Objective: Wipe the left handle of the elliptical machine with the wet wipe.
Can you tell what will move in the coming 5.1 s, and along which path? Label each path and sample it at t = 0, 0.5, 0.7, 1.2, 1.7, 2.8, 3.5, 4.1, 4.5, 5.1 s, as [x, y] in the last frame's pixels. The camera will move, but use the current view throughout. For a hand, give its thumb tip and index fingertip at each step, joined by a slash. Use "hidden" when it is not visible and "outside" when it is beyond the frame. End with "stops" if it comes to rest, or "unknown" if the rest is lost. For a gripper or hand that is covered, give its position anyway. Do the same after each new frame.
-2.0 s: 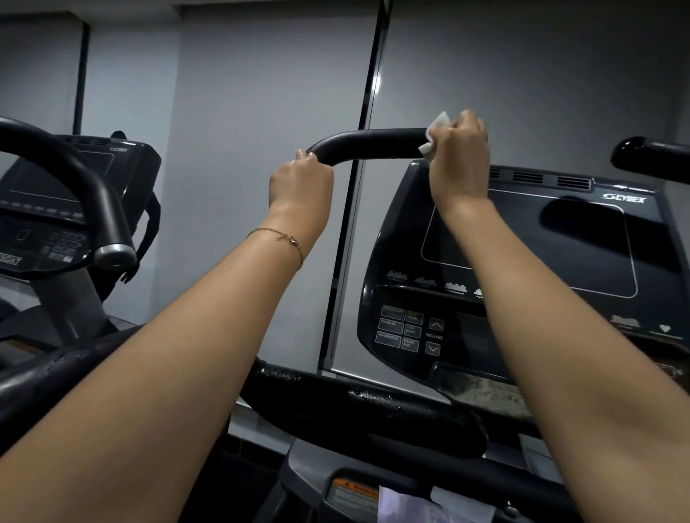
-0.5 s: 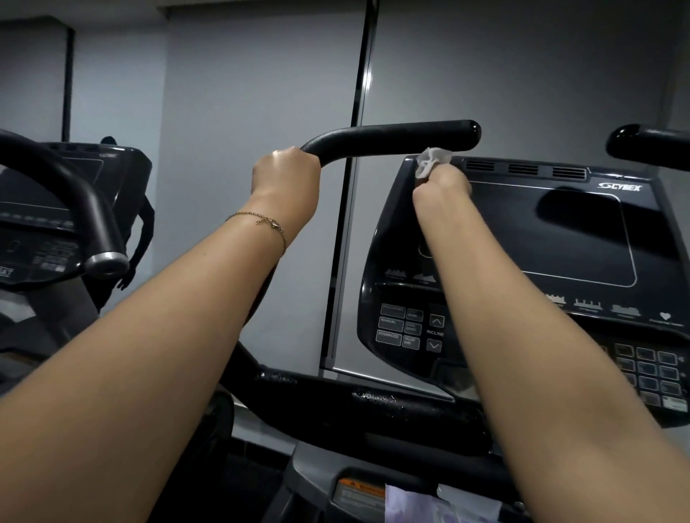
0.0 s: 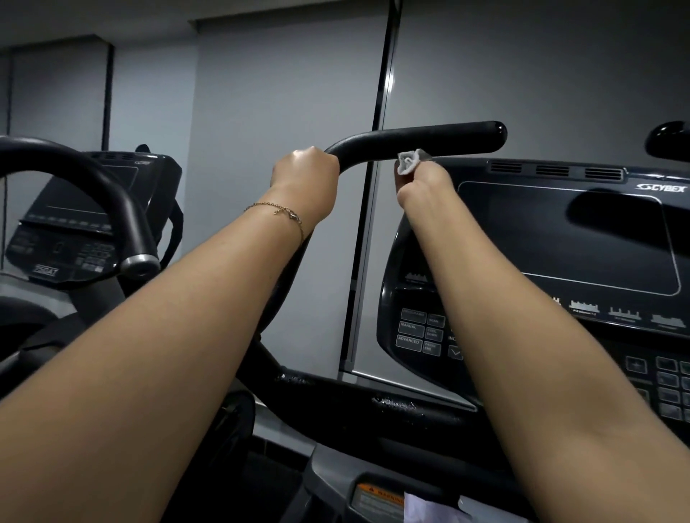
white wet wipe: [397, 179] [334, 195] [320, 231] [304, 358] [288, 424] [275, 376] [277, 381] [363, 403] [419, 415] [524, 452]

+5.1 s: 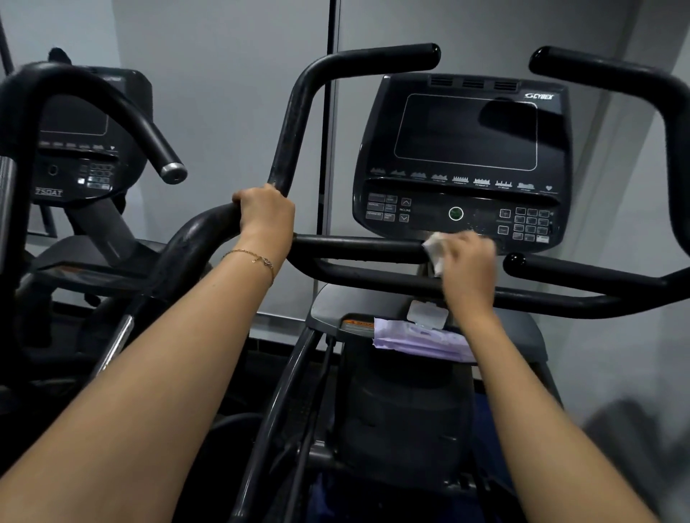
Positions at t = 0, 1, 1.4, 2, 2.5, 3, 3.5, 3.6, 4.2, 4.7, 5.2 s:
white wet wipe: [434, 251] [376, 266] [369, 264] [322, 261] [370, 213] [299, 239] [358, 226] [366, 233] [372, 261] [359, 238] [352, 126]
left hand: [263, 219]/[262, 200] [262, 220]/[262, 198] [262, 222]/[261, 204] [262, 223]/[261, 202] [263, 218]/[263, 203] [266, 213]/[264, 196] [351, 224]/[341, 226] [353, 226]/[359, 232] [366, 238]/[370, 258] [352, 232]/[348, 226] [322, 242]/[320, 229]
right hand: [443, 249]/[441, 246] [377, 266]/[378, 262] [363, 264]/[360, 265] [317, 261]/[315, 261] [383, 206]/[372, 211] [306, 229]/[300, 238] [361, 219]/[358, 214] [367, 226]/[369, 221] [382, 247]/[380, 255] [390, 213]/[382, 214] [356, 109]/[352, 109]

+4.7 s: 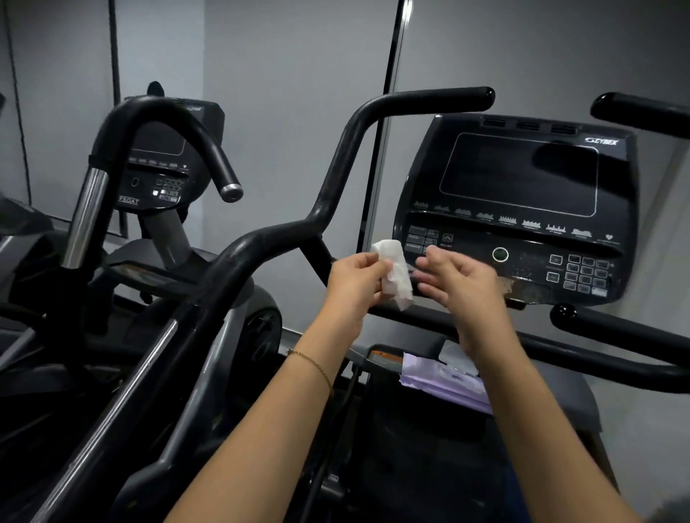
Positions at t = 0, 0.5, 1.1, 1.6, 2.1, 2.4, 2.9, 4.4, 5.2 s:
white wet wipe: [395, 271] [399, 162] [346, 131] [340, 145] [339, 152] [391, 91] [337, 152] [310, 227] [265, 237]
left hand: [389, 263]/[385, 257] [358, 270]/[357, 256] [346, 280]/[355, 261] [350, 280]/[357, 262] [350, 278]/[357, 261] [349, 279]/[356, 261] [344, 283]/[351, 262] [341, 279]/[351, 252] [166, 393]/[155, 355]
right hand: [428, 249]/[420, 250] [405, 146]/[401, 146] [368, 143]/[340, 132] [360, 164]/[336, 154] [360, 169]/[333, 159] [415, 94]/[398, 96] [354, 172]/[332, 162] [316, 228]/[303, 216] [280, 236]/[260, 219]

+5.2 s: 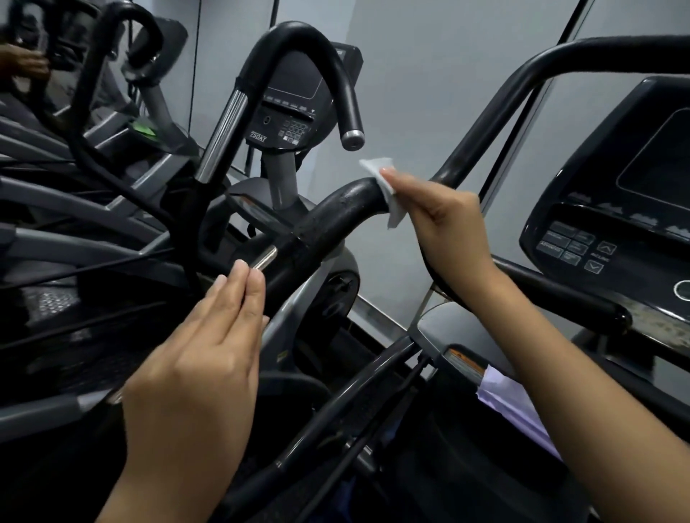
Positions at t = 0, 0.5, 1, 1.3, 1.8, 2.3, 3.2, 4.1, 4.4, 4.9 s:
white wet wipe: [385, 185] [333, 201] [329, 196] [312, 203] [219, 288] [268, 241] [36, 448] hidden outside outside
left hand: [252, 317]/[251, 276] [246, 333]/[252, 287] [249, 337]/[251, 288] [203, 329]/[227, 269] [92, 440]/[116, 368] [83, 441]/[116, 364] outside unknown
right hand: [401, 188]/[385, 164] [333, 220]/[325, 200] [331, 208]/[329, 203] [314, 224]/[306, 221] [248, 328]/[221, 310] [294, 260]/[268, 252] [22, 510]/[34, 483] unknown

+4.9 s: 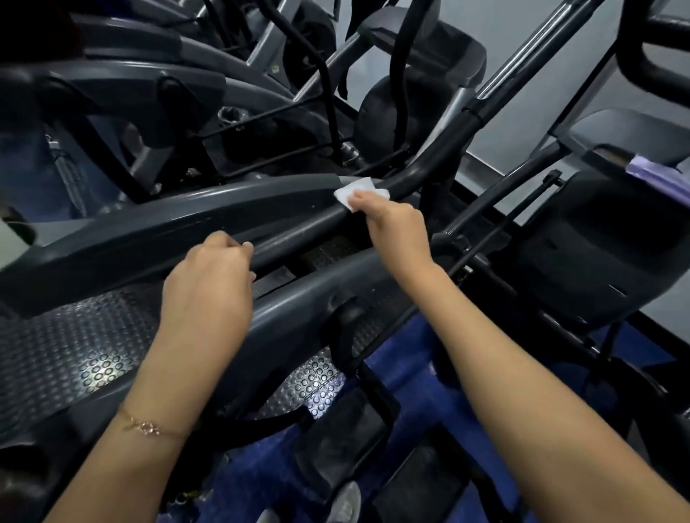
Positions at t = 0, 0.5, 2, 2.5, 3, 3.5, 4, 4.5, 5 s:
white wet wipe: [358, 193] [346, 188] [315, 253] [340, 239] [422, 188] [419, 160] [483, 91] [481, 98] outside
left hand: [242, 262]/[241, 237] [237, 268]/[221, 238] [237, 258]/[246, 258] [235, 270]/[243, 242] [260, 274]/[244, 285] [370, 202]/[361, 157] [360, 216]/[377, 164] [357, 224]/[372, 171] [337, 257]/[354, 208]
right hand: [374, 214]/[352, 201] [352, 179]/[346, 159] [317, 254]/[317, 246] [343, 238]/[344, 229] [424, 190]/[425, 177] [431, 169]/[412, 158] [506, 108]/[479, 105] [499, 123]/[470, 119] outside

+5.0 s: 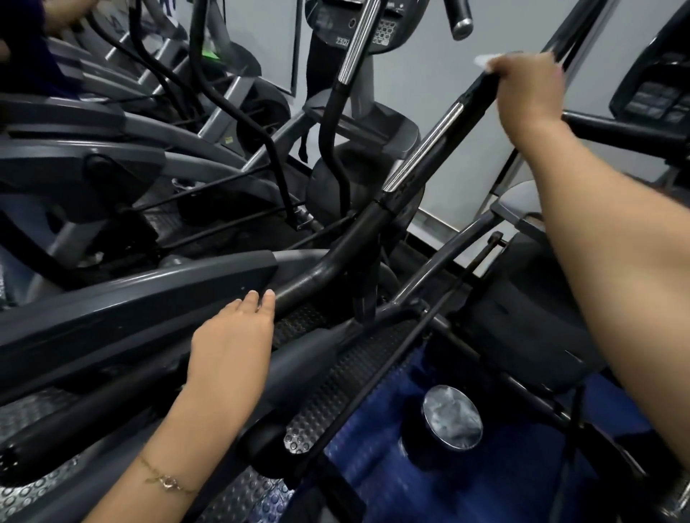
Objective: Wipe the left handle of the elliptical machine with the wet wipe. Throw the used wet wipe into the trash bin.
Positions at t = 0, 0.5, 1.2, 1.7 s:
white wet wipe: [488, 61] [542, 423] [583, 400] [516, 377]
left hand: [227, 383]/[252, 316] [512, 421]/[493, 376] [580, 387]/[583, 387] [509, 365]/[511, 365]
right hand: [514, 66]/[490, 54] [558, 419]/[548, 403] [597, 407]/[599, 397] [524, 381]/[523, 378]

